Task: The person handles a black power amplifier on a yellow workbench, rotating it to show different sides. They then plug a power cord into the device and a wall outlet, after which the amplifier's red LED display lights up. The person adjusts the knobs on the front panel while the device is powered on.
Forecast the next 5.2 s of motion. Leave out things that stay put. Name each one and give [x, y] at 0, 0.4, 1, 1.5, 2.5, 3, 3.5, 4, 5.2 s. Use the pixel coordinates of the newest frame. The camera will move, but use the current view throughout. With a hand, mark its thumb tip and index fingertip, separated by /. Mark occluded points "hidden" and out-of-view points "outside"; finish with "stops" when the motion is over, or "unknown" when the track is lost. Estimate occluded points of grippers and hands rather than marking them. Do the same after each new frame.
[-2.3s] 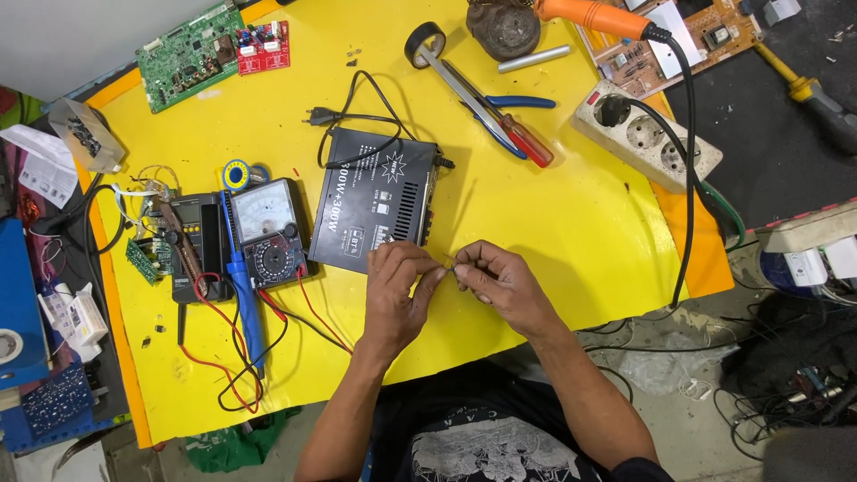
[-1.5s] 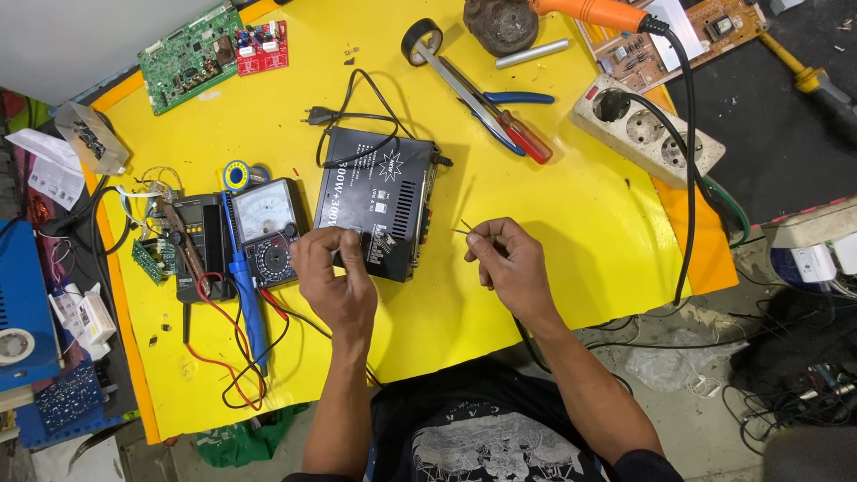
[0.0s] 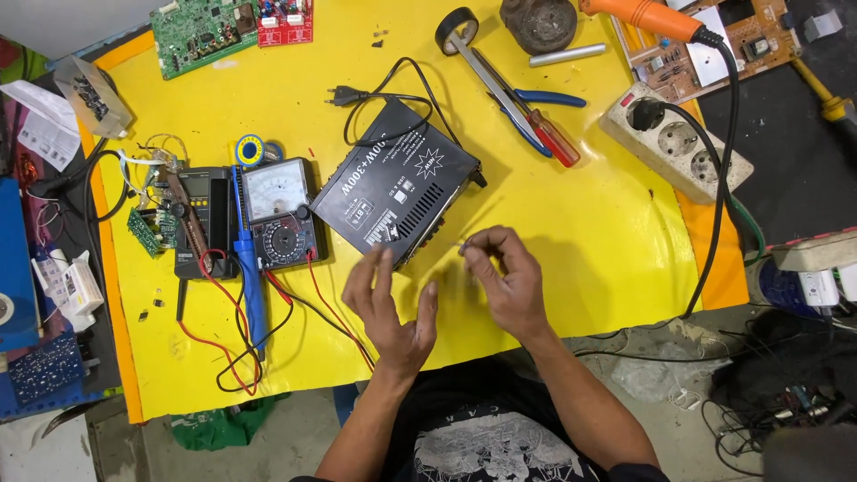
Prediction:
black speaker cable with bare wire ends: [463, 249] [453, 278] [455, 288] [461, 273] [521, 342] [523, 344] [518, 343] [448, 239] [509, 331]
left hand: [430, 280]/[392, 251] [439, 282]/[440, 277] [444, 286]/[446, 292] [420, 276]/[421, 288] [437, 232]/[388, 207] [436, 231]/[385, 199] [430, 229]/[389, 203] [430, 228]/[392, 204] [442, 230]/[397, 201]
right hand: [470, 250]/[469, 249] [460, 283]/[458, 281] [459, 297]/[465, 291] [462, 278]/[469, 276] [464, 236]/[469, 234] [457, 239]/[465, 237] [450, 241]/[460, 241] [451, 243]/[459, 243] [456, 231]/[457, 227]

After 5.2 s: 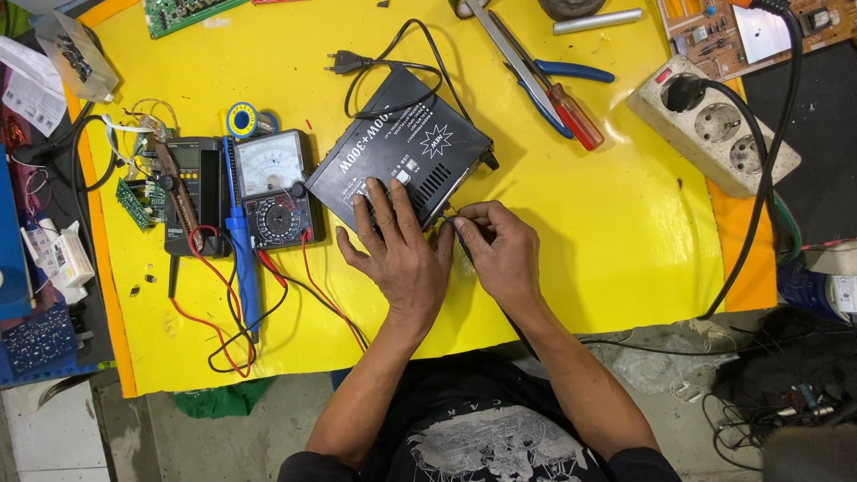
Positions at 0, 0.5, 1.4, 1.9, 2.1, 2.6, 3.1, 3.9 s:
black power amplifier: [398, 155] [400, 155] [399, 154] [398, 156] [396, 155] [402, 180] [409, 166] [414, 163]
black power cord with plug: [390, 67] [390, 67] [390, 67] [390, 67] [390, 67] [357, 77] [418, 22] [413, 185]
black speaker cable with bare wire ends: [513, 328] [512, 320] [515, 325] [482, 326] stops
left hand: [446, 215]/[397, 183] [438, 213]/[394, 185] [438, 206]/[400, 190] [445, 215]/[394, 186] [450, 227]/[390, 189] [396, 156]/[351, 128] [392, 157]/[354, 119] [398, 131]/[364, 120]
right hand: [460, 217]/[462, 213] [461, 216]/[459, 211] [459, 213]/[456, 210] [481, 194]/[475, 196] [468, 73]/[457, 73] [363, 83]/[368, 63] outside [483, 183]/[474, 179]

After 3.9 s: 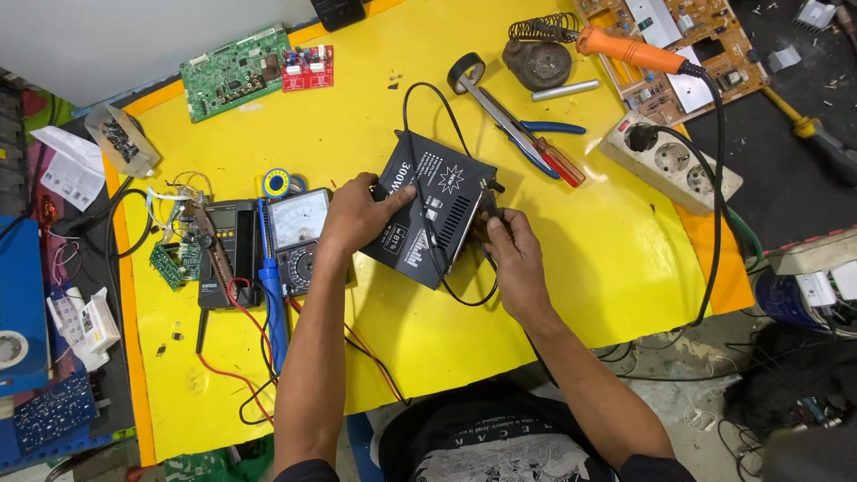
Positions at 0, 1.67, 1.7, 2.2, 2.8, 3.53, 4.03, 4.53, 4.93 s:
black power amplifier: [428, 210] [445, 182] [444, 183] [444, 177] [441, 162] [439, 167] [437, 166] [434, 166] [429, 169]
black power cord with plug: [431, 228] [588, 168] [596, 163] [569, 164] [505, 187] [485, 202] [444, 214] stops
left hand: [413, 185]/[379, 179] [404, 240]/[408, 240] [407, 246]/[410, 247] [420, 250]/[430, 259] [447, 248]/[454, 244] [436, 246]/[441, 238] [442, 235]/[445, 250] [441, 234]/[442, 248] [439, 230]/[445, 256]
right hand: [492, 220]/[482, 219] [818, 185]/[830, 174] [818, 185]/[830, 174] [769, 149]/[767, 163] [744, 161]/[749, 161] [746, 172]/[751, 153] unknown

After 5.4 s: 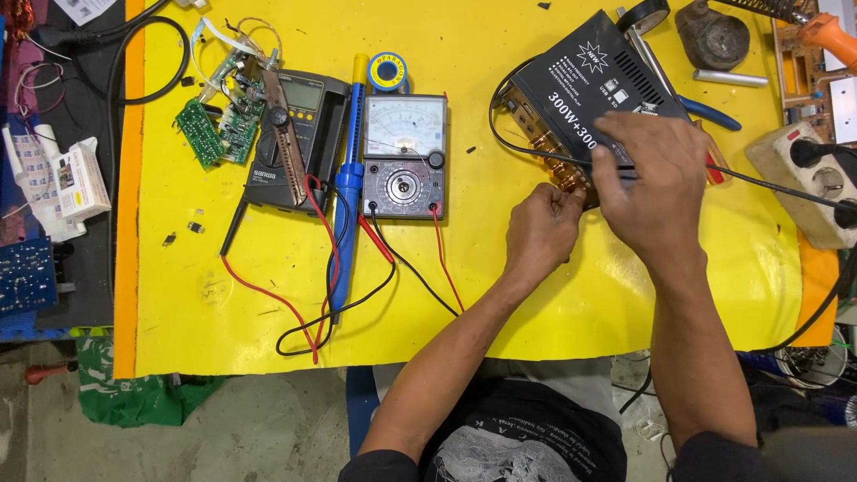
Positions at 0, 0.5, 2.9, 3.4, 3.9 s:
left hand: [583, 190]/[568, 213] [575, 194]/[568, 213] [572, 189]/[573, 207] [552, 190]/[559, 188] [563, 182]/[566, 192]
right hand: [601, 145]/[596, 121] [516, 107]/[526, 64] unknown

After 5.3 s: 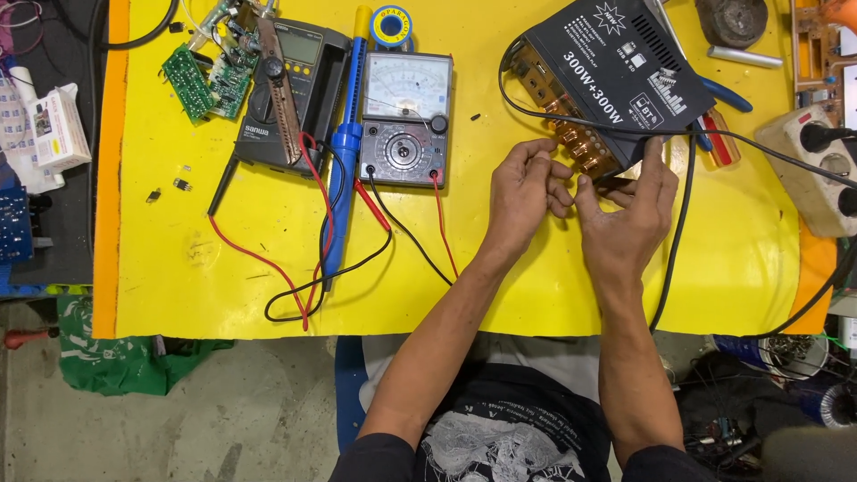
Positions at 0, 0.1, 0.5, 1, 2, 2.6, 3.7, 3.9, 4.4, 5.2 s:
black power amplifier: [612, 83] [609, 80] [618, 80] [625, 75] [637, 71] [639, 64] stops
black power cord with plug: [669, 131] [669, 131] [669, 131] [669, 131] [669, 131] [669, 131] [669, 131] [669, 131] [669, 131] [643, 128]
left hand: [542, 156]/[556, 147] [544, 159]/[554, 142] [560, 150]/[569, 116] [572, 145]/[581, 125] [591, 166]/[586, 114] [593, 171]/[602, 116] stops
right hand: [590, 179]/[659, 136] [593, 178]/[664, 133] [614, 169]/[685, 127] [635, 167]/[700, 114] [680, 173]/[706, 165] [648, 148]/[656, 136] [652, 147]/[662, 134] [652, 146]/[664, 135] [647, 143]/[669, 146] [654, 134]/[664, 126]

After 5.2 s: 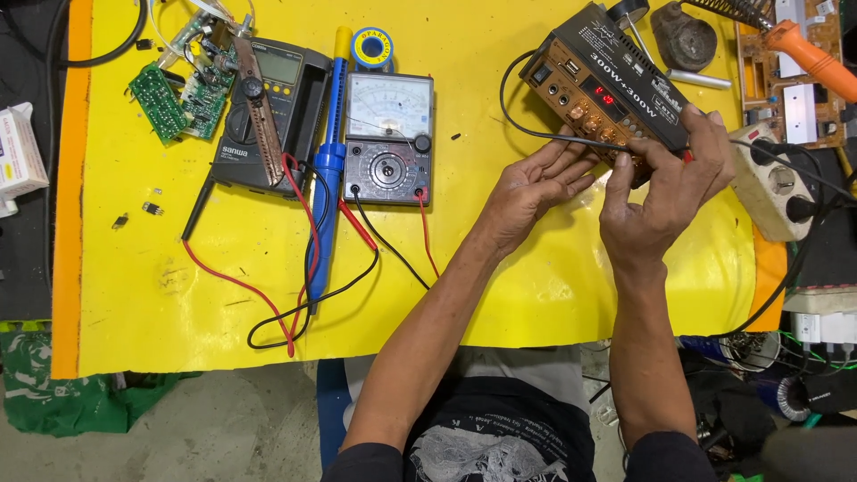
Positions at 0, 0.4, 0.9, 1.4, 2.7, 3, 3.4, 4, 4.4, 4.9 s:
black power cord with plug: [620, 149] [621, 195] [628, 217] stops
left hand: [571, 192]/[577, 132] [569, 193]/[577, 131] [571, 160]/[579, 131] stops
right hand: [629, 153]/[636, 145] [621, 192]/[618, 196] [627, 178]/[667, 170] [620, 170]/[647, 161] [648, 126]/[656, 106] [631, 128]/[640, 104] stops

